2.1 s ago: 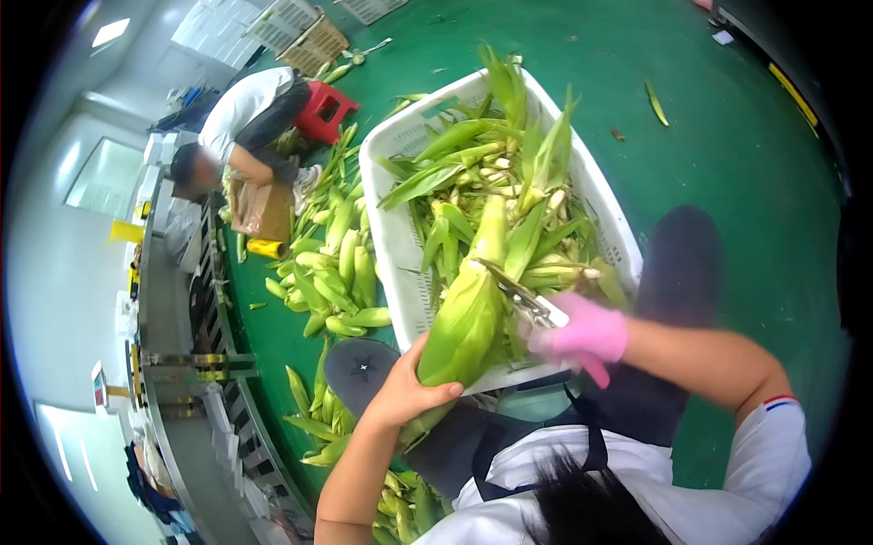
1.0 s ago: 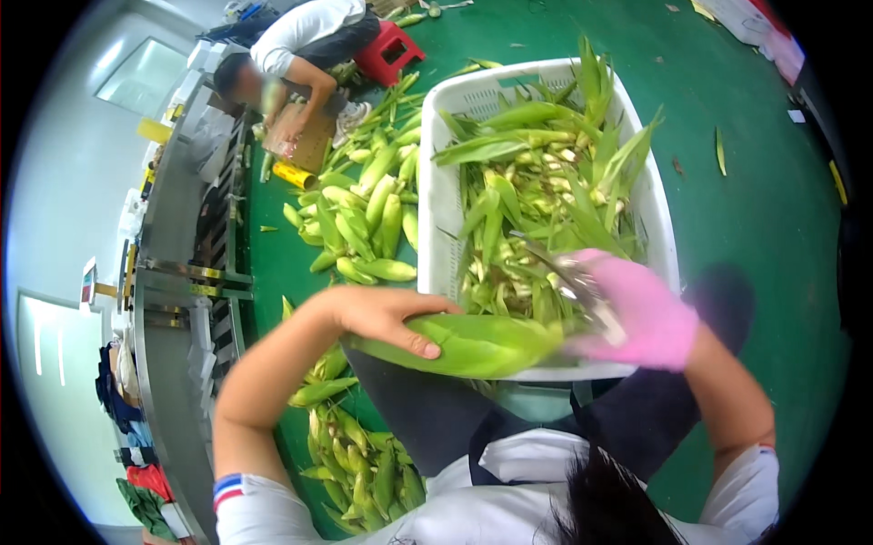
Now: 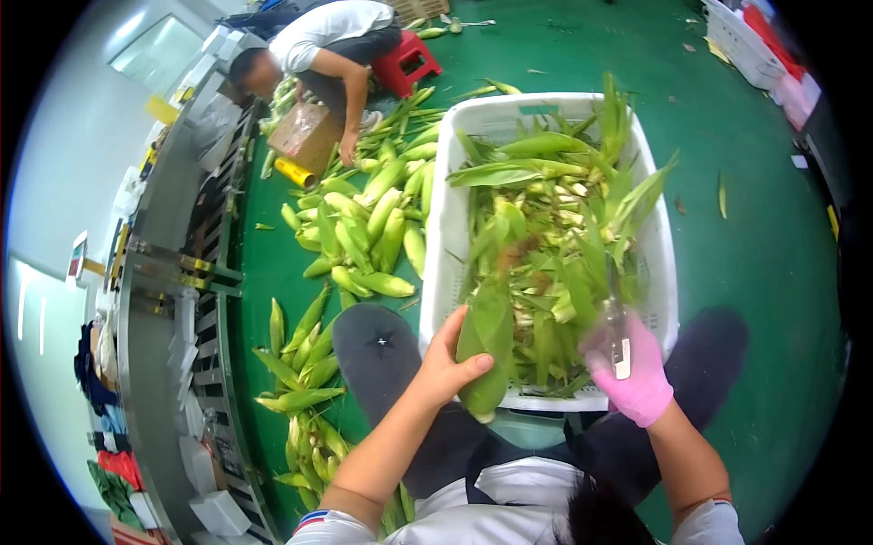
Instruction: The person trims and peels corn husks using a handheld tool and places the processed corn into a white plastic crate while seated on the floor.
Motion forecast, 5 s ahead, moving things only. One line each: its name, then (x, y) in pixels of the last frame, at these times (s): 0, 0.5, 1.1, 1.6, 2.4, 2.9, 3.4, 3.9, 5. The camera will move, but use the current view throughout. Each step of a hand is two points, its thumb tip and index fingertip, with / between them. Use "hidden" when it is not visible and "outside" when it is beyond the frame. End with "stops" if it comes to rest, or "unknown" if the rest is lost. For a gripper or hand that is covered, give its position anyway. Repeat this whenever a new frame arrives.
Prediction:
metal pruning shears: (618, 331) (606, 376) (619, 317) (651, 301) (496, 415) (544, 345) (579, 284) (557, 369) (605, 325)
green ear of corn: (487, 343) (501, 395) (536, 335) (552, 350) (477, 327) (333, 243) hidden hidden hidden
green ear of corn: hidden hidden hidden hidden hidden (351, 474) (352, 453) (321, 426) (556, 398)
left hand: (489, 356)/(484, 312) (516, 383)/(540, 371) (536, 361)/(549, 312) (550, 338)/(521, 328) (446, 312)/(496, 336) (377, 236)/(356, 228) (405, 439)/(390, 458) (372, 430)/(384, 410) (489, 431)/(489, 382)
right hand: (588, 367)/(599, 323) (601, 397)/(607, 361) (605, 355)/(593, 335) (588, 328)/(584, 310) (490, 382)/(483, 355) (575, 323)/(575, 311) (565, 303)/(562, 290) (542, 403)/(547, 355) (573, 350)/(568, 340)

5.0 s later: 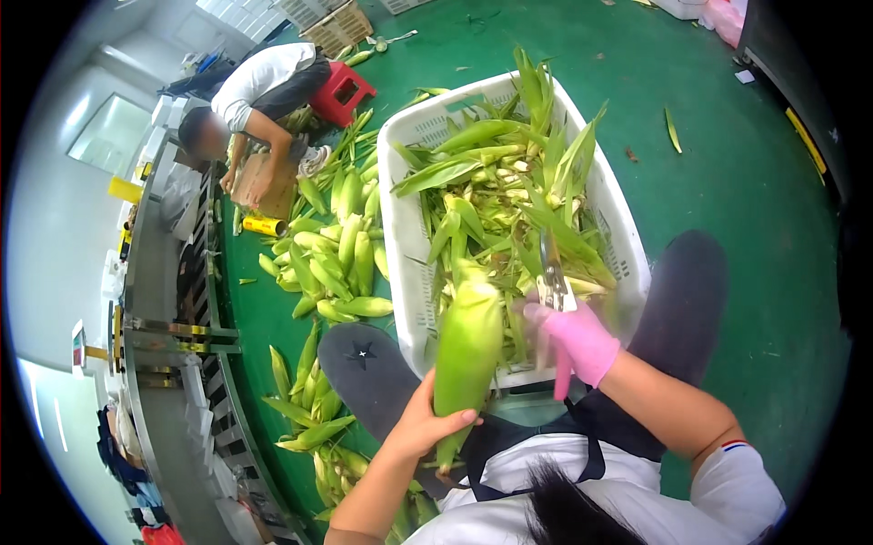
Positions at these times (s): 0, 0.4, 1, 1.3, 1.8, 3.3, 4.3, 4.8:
metal pruning shears: (554, 283) (543, 292) (549, 307) (568, 309) (548, 282) (587, 264) (530, 262) (510, 328)
green ear of corn: (467, 354) (389, 363) (389, 296) (432, 317) (404, 338) (250, 256) hidden hidden
green ear of corn: hidden hidden hidden hidden hidden hidden (341, 455) (297, 429)
left hand: (470, 414)/(465, 369) (456, 378)/(466, 318) (476, 314)/(472, 279) (494, 348)/(495, 304) (506, 353)/(490, 294) (283, 231)/(301, 225) (373, 436)/(378, 436) (333, 420)/(362, 402)
right hand: (526, 316)/(524, 308) (550, 337)/(537, 289) (541, 359)/(542, 276) (556, 345)/(559, 315) (531, 331)/(525, 296) (566, 302)/(564, 285) (528, 295)/(529, 279) (496, 371)/(492, 316)

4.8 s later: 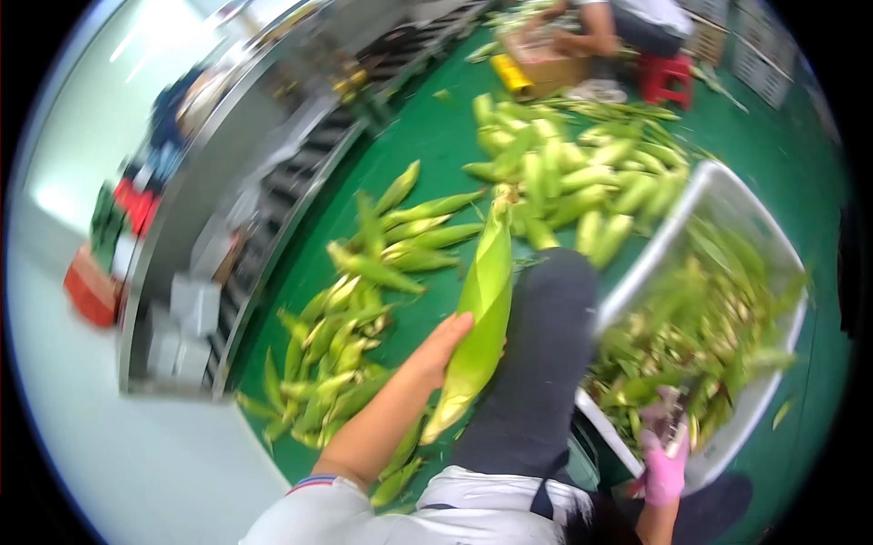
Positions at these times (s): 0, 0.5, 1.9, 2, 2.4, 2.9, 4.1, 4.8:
metal pruning shears: (677, 420) (675, 444) (643, 474) (627, 490) (599, 511) (692, 399) (736, 423) (740, 422)
green ear of corn: (480, 316) (615, 408) (632, 366) (633, 371) (591, 384) (598, 386) (655, 418) (673, 405)
left hand: (466, 316)/(493, 322) (604, 437)/(620, 383) (623, 283)/(663, 320) (628, 283)/(676, 329) (604, 310)/(636, 375) (602, 345)/(639, 369) (647, 444)/(667, 395) (648, 355)/(653, 402)
right hand: (642, 437)/(667, 394) (655, 463)/(692, 411) (629, 521)/(602, 485) (620, 537)/(588, 500) (602, 542)/(566, 519) (710, 382)/(700, 377) (698, 446)/(704, 419) (697, 433)/(707, 409)

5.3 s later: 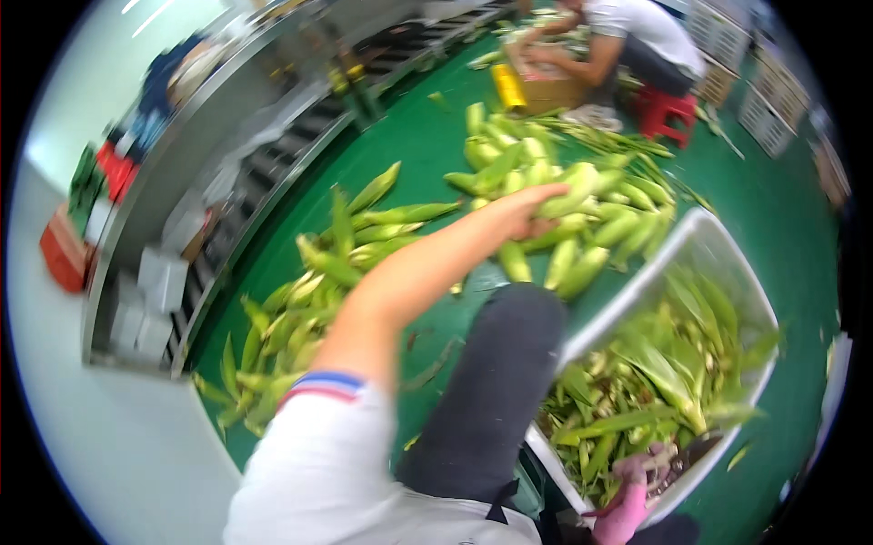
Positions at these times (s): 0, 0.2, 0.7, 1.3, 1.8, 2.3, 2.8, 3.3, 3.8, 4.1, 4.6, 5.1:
metal pruning shears: (671, 466) (668, 464) (627, 464) (553, 456) (636, 505) (604, 470) (592, 518) (608, 469) (648, 494) (682, 500) (684, 495) (711, 372)
green ear of corn: (566, 192) (504, 200) hidden hidden hidden hidden hidden hidden hidden hidden hidden hidden
green ear of corn: hidden (307, 394) (305, 391) (502, 454) (664, 530) (690, 426) (612, 438) (623, 492) (631, 491) (653, 507) (641, 481) (603, 226)
left hand: (568, 187)/(566, 206) (524, 229)/(497, 211) (321, 399)/(314, 380) (443, 447)/(495, 401) (625, 472)/(599, 479) (658, 398)/(657, 323) (608, 368)/(628, 390) (585, 475)/(601, 448) (588, 472)/(636, 458) (599, 520)/(630, 460) (640, 439)/(621, 446) (577, 198)/(568, 219)
right hand: (631, 478)/(645, 456) (640, 475)/(631, 464) (673, 433)/(676, 413) (517, 490)/(557, 428) (608, 528)/(611, 505) (587, 493)/(574, 459) outside/(551, 520) (621, 460)/(612, 454) (622, 515)/(639, 495) (637, 517)/(650, 492) (646, 501)/(664, 474) (663, 390)/(672, 360)

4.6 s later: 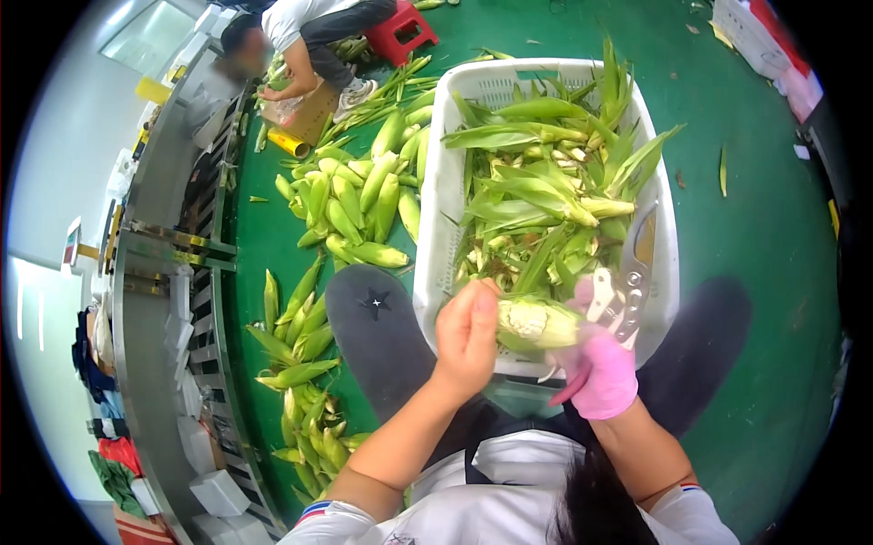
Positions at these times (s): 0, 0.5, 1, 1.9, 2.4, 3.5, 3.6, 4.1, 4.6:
metal pruning shears: (628, 286) (458, 187) (491, 265) (527, 364) (542, 313) (557, 261) (562, 260) (555, 361) (584, 365)
green ear of corn: (532, 324) (333, 190) (334, 206) hidden hidden hidden hidden hidden hidden
green ear of corn: (354, 443) (354, 443) (354, 443) (320, 373) (460, 317) (375, 242) (396, 244) (505, 356) (510, 356)
left hand: (490, 293)/(495, 311) (288, 203)/(302, 217) (391, 343)/(378, 338) (318, 395)/(339, 374) (409, 354)/(456, 331) (388, 363)/(405, 317) (396, 349)/(399, 304) (450, 334)/(473, 296) (516, 377)/(519, 333)
right hand: (580, 332)/(579, 290) (424, 251)/(431, 217) (582, 308)/(583, 304) (508, 403)/(517, 345) (541, 360)/(538, 283) (542, 275)/(534, 272) (552, 263)/(545, 262) (534, 418)/(515, 362) (571, 401)/(580, 325)

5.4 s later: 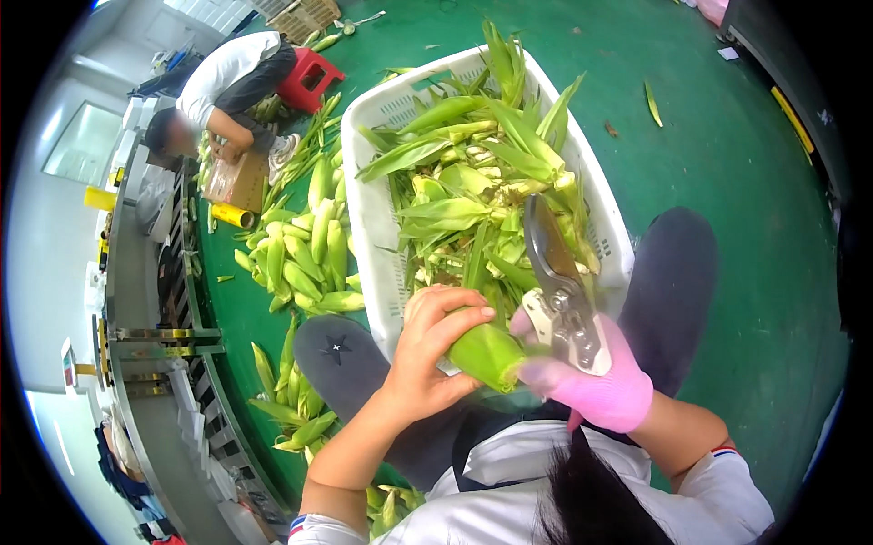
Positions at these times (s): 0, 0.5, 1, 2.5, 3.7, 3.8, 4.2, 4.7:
metal pruning shears: (562, 297) (572, 285) (533, 262) hidden (501, 359) (525, 357) (547, 326) (468, 332)
green ear of corn: (482, 352) (482, 364) (449, 338) hidden hidden hidden hidden hidden
green ear of corn: hidden hidden hidden (436, 507) (403, 424) (423, 413) (365, 352) (365, 340)
left hand: (492, 371)/(491, 312) (505, 391)/(478, 326) (410, 333)/(430, 344) (445, 475)/(435, 475) (396, 416)/(456, 395) (412, 401)/(473, 387) (376, 387)/(392, 303) (329, 376)/(325, 333)
right hand: (530, 364)/(526, 334) (526, 350)/(512, 319) (499, 320)/(492, 286) (501, 164)/(477, 135) (505, 407)/(467, 335) (522, 396)/(506, 343) (533, 396)/(511, 343) (449, 371)/(455, 318)

